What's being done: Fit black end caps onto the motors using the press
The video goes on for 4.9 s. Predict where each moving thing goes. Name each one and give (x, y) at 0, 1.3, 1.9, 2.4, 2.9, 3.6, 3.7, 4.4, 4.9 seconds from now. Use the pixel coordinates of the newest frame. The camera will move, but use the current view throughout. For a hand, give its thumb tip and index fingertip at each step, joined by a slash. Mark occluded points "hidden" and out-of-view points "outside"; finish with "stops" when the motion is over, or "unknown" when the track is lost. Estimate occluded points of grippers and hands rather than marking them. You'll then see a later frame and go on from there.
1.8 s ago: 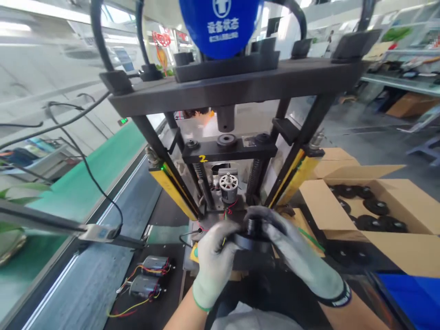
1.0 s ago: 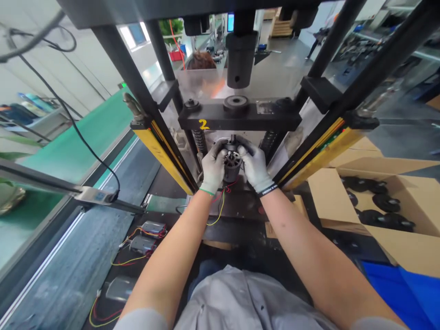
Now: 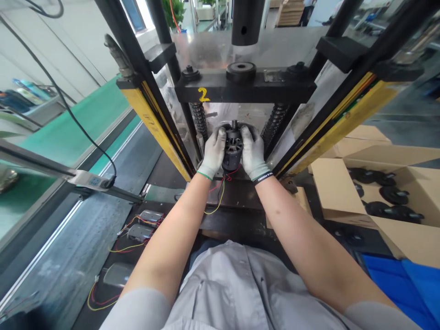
grey motor with wires: hidden outside outside outside (54, 328) (257, 315) (269, 309) (228, 296) (233, 288)
green applicator stick: (314, 220) (314, 220) (314, 220) (314, 220) (314, 220) (314, 220) (314, 220) (304, 209) (306, 219)
left hand: (224, 129)/(231, 126) (201, 236)/(203, 225) outside unknown
right hand: (244, 125)/(239, 126) (194, 229)/(187, 210) (184, 270)/(182, 264) unknown

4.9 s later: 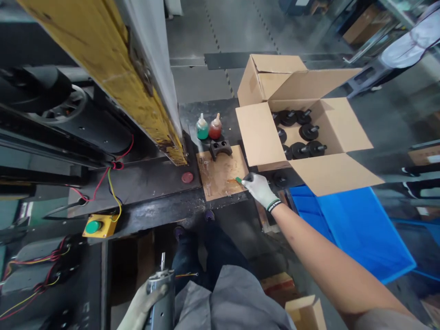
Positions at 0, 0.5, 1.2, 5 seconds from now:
grey motor with wires: (161, 301) (168, 292) (167, 289) outside
green applicator stick: (241, 182) (245, 189) (173, 243) (237, 175)
left hand: (167, 283)/(170, 275) (174, 271)/(178, 265) (185, 269)/(182, 253) outside
right hand: (243, 181)/(245, 183) (248, 190)/(250, 193) (184, 245)/(185, 250) outside

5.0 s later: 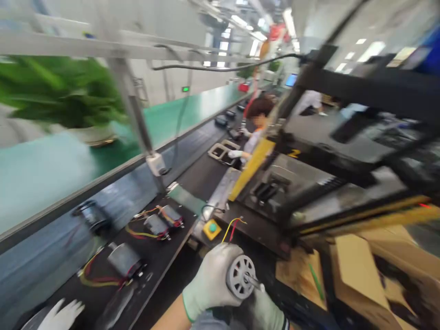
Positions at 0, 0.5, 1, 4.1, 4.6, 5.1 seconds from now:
grey motor with wires: (237, 275) (275, 221) (267, 208) (278, 191) stops
left hand: (245, 297)/(246, 256) (267, 235)/(260, 215) (253, 214)/(250, 205) unknown
right hand: (224, 295)/(222, 310) (285, 214)/(277, 213) (288, 200)/(279, 200) (260, 271)/(255, 257) outside/(438, 300) (435, 284)/(422, 279)

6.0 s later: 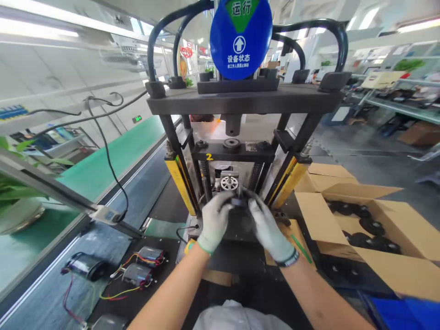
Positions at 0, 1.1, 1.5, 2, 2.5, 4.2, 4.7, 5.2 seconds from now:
black end cap: (239, 201) (231, 176) (230, 176) (232, 175) (232, 176) hidden hidden hidden
left hand: (228, 205)/(233, 195) (225, 180)/(226, 171) (224, 172)/(227, 169) stops

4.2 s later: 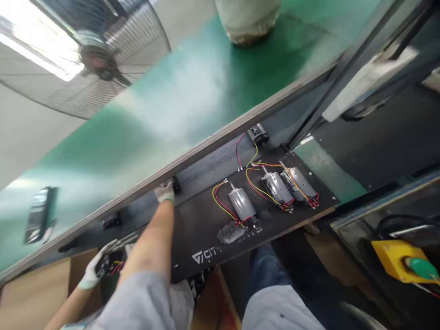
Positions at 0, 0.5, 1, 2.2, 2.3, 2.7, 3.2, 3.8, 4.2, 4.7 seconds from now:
grey motor with wires: hidden (183, 181) (212, 187) hidden outside outside outside outside outside outside

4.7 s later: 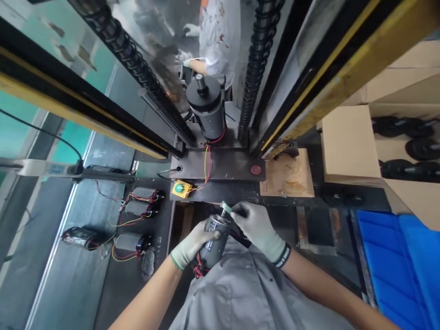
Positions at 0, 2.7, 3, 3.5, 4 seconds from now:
grey motor with wires: (210, 115) (122, 281) (108, 322) outside hidden
green applicator stick: (228, 209) hidden hidden hidden (263, 225)
black end cap: (203, 91) (94, 284) (84, 329) outside hidden
grey motor with wires: (214, 242) outside outside outside (194, 259)
left hand: (221, 234)/(226, 224) outside outside outside (196, 273)/(198, 240)
right hand: (231, 211)/(231, 216) (127, 274)/(125, 248) outside/(94, 318) (81, 308)/(90, 290) (186, 222)/(186, 218)

